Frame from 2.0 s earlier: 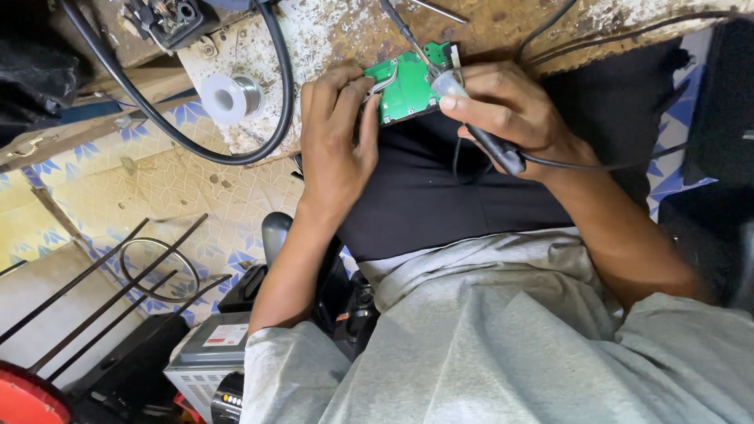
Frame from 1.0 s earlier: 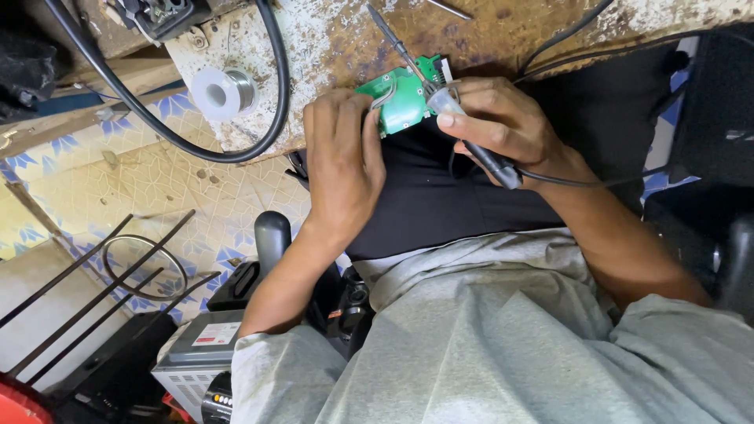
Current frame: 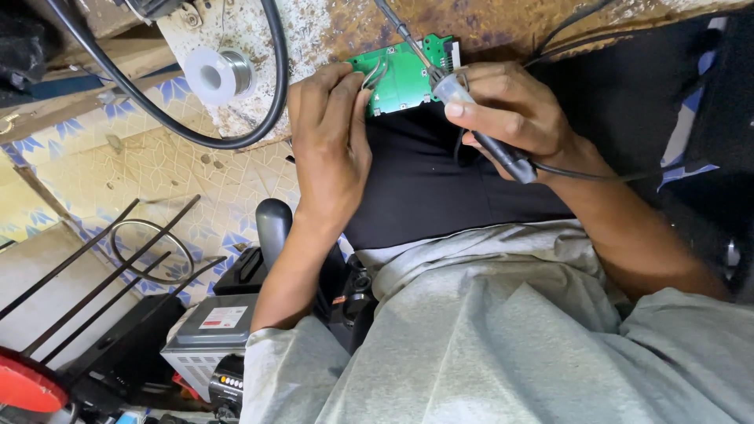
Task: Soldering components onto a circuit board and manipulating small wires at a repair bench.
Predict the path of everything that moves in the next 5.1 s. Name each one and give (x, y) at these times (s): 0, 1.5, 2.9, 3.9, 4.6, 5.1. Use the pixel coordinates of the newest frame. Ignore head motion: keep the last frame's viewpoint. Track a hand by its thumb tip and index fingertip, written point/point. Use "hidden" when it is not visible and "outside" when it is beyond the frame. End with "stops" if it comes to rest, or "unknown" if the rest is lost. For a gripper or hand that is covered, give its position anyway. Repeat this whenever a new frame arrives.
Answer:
soldering iron: (451, 91) (454, 92) (460, 91) (485, 133) (472, 128) (473, 129)
left hand: (360, 90)/(363, 75) (375, 80)/(366, 74) (387, 72)/(372, 76) stops
right hand: (466, 134)/(453, 110) (471, 139)/(457, 113) (476, 144)/(462, 112) (491, 178)/(493, 144) (482, 175)/(476, 139) (483, 176)/(476, 137)

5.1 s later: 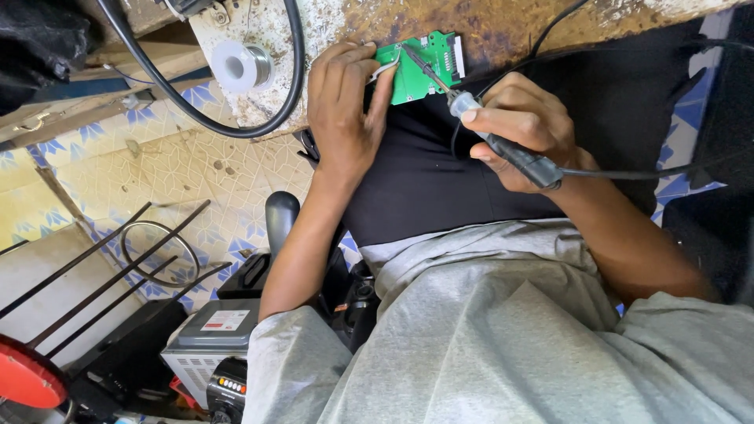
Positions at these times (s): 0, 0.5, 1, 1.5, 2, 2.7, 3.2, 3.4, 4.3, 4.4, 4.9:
soldering iron: (468, 108) (471, 106) (469, 102) (473, 100) (477, 98) (476, 102) (479, 97) (488, 88) (476, 97) (472, 98) (468, 103)
right hand: (477, 152)/(471, 117) (480, 150)/(475, 113) (480, 147)/(472, 110) (484, 144)/(475, 108) (488, 141)/(483, 105) (487, 143)/(481, 107) (493, 136)/(487, 101) (502, 121)/(496, 87) (483, 125)/(484, 101) (480, 126)/(477, 102) (476, 131)/(469, 110)

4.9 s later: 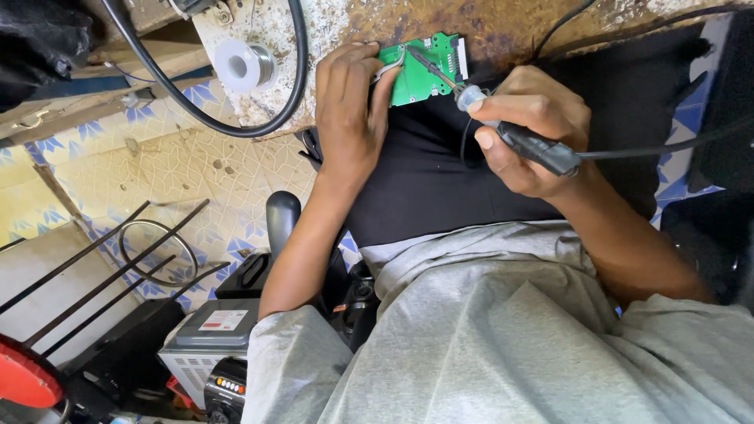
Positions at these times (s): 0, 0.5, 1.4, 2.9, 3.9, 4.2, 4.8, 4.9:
soldering iron: (475, 102) (481, 99) (483, 97) (475, 90) (486, 82) (495, 80) (484, 82) (483, 83)
right hand: (483, 131)/(476, 110) (487, 128)/(481, 105) (490, 124)/(485, 101) (479, 110)/(473, 90) (494, 96)/(491, 76) (504, 94)/(502, 71) (490, 99)/(489, 77) (489, 101)/(488, 78)

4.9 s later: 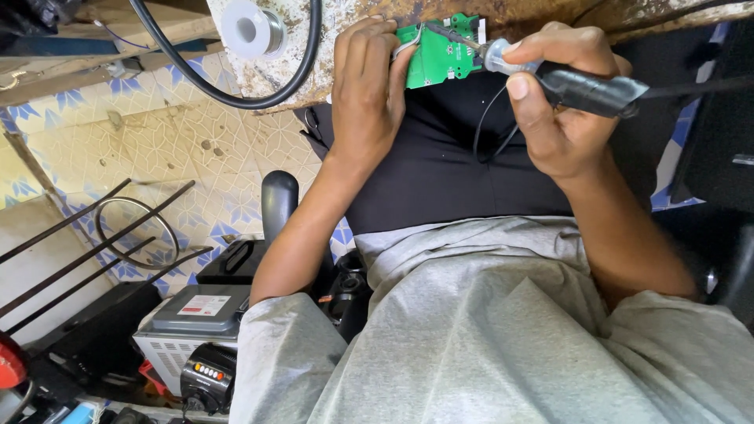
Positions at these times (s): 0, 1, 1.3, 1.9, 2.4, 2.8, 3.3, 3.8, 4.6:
soldering iron: (512, 59) (556, 90) (576, 118) (626, 140) (664, 151) (656, 162) (649, 171) (663, 164) (612, 154)
green circuit board: (434, 53) (433, 54) (428, 55) (428, 55) (428, 55) (426, 56) (421, 30) outside (456, 14)
metal tweezers: (399, 48) (403, 64) (383, 59) (377, 17) outside (335, 10) stops
left hand: (413, 49)/(400, 48) (413, 52)/(400, 51) (384, 44)/(374, 46) outside (334, 8)/outside (387, 101)/(398, 63) (439, 98)/(410, 70) (465, 50)/(441, 52) (421, 19)/(406, 1)
right hand: (518, 77)/(516, 56) (565, 119)/(565, 87) (588, 145)/(591, 115) (640, 173)/(648, 141) (684, 182)/(691, 149) (679, 194)/(680, 159) (667, 200)/(666, 169) (677, 198)/(687, 163) (624, 176)/(625, 149)

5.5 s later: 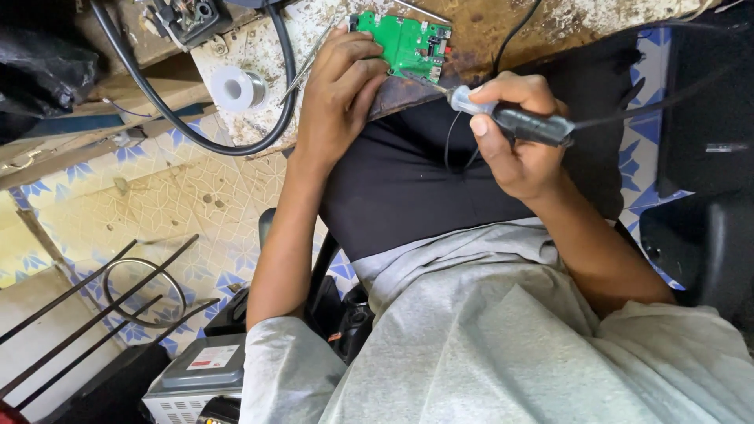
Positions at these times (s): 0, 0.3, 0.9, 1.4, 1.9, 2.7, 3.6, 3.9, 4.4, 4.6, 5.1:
soldering iron: (474, 101) (467, 101) (471, 97) (467, 100) (467, 101) (468, 103) (480, 103) (477, 103) (483, 103) (486, 103) (501, 110)
left hand: (385, 72)/(386, 67) (384, 73)/(383, 71) (386, 74)/(384, 71) (387, 76)/(386, 74) (387, 76)/(385, 76) (384, 74)/(382, 74) (389, 75)/(384, 73) (384, 68)/(381, 72) (373, 66)/(389, 60) (385, 70)/(388, 68) (343, 55)/(342, 57)
right hand: (481, 120)/(481, 99) (475, 117)/(474, 98) (482, 108)/(478, 91) (477, 114)/(475, 97) (478, 112)/(476, 96) (477, 114)/(477, 97) (492, 115)/(493, 95) (488, 115)/(490, 96) (496, 116)/(497, 96) (500, 116)/(501, 97) (510, 123)/(516, 102)

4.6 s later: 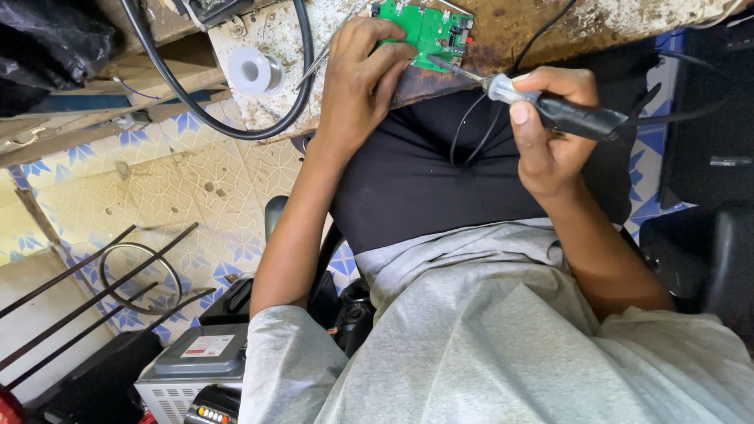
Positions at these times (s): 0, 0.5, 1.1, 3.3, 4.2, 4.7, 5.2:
soldering iron: (510, 92) (525, 98) (523, 99) hidden hidden hidden hidden
left hand: (409, 54)/(411, 53) (368, 35)/(367, 36) (356, 48)/(345, 47) (351, 101)/(354, 105) (394, 124)/(397, 102) (394, 126)/(404, 99) (411, 137)/(413, 123)
right hand: (524, 105)/(525, 86) (535, 112)/(541, 91) (533, 115)/(543, 94) unknown

